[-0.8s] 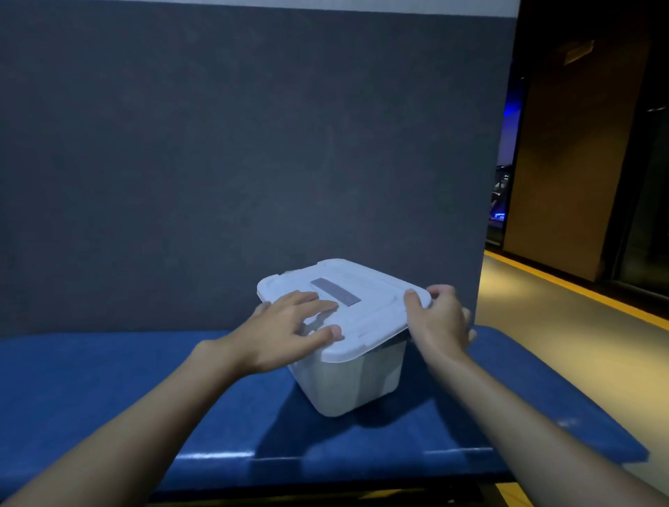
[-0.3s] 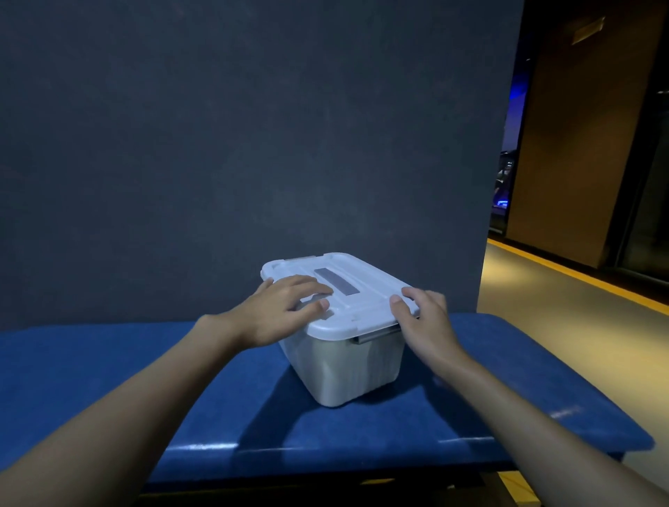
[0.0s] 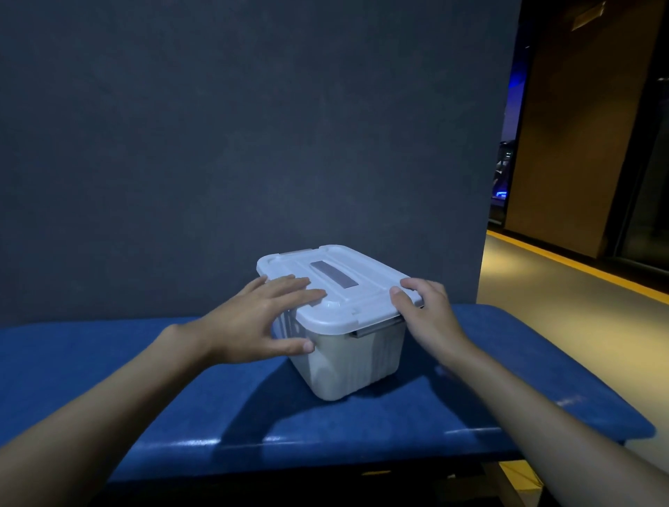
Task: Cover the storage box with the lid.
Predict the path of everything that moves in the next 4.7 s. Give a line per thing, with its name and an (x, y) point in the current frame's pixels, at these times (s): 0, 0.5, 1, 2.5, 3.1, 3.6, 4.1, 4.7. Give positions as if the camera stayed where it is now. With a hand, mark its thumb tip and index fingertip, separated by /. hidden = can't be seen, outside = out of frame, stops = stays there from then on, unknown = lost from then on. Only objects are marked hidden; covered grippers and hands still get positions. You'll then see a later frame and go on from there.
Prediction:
white plastic lid with gray handle: (337, 281) (353, 280) (364, 282) (362, 280) (359, 279) (368, 276) stops
white plastic storage box: (342, 355) (358, 352) (370, 352) (367, 349) (365, 344) (365, 335) stops
left hand: (314, 342)/(326, 291) (370, 320)/(362, 298) (404, 327)/(396, 297) (398, 321)/(398, 288) (395, 311)/(390, 290) (296, 275)/(289, 264) (304, 287)/(299, 290) (315, 282)/(299, 265)
right hand: (395, 287)/(399, 280) (431, 286)/(443, 273) (454, 297)/(451, 286) (429, 297)/(432, 287) (431, 296)/(431, 281) (372, 267)/(371, 259) (328, 282)/(315, 273) (392, 277)/(400, 277)

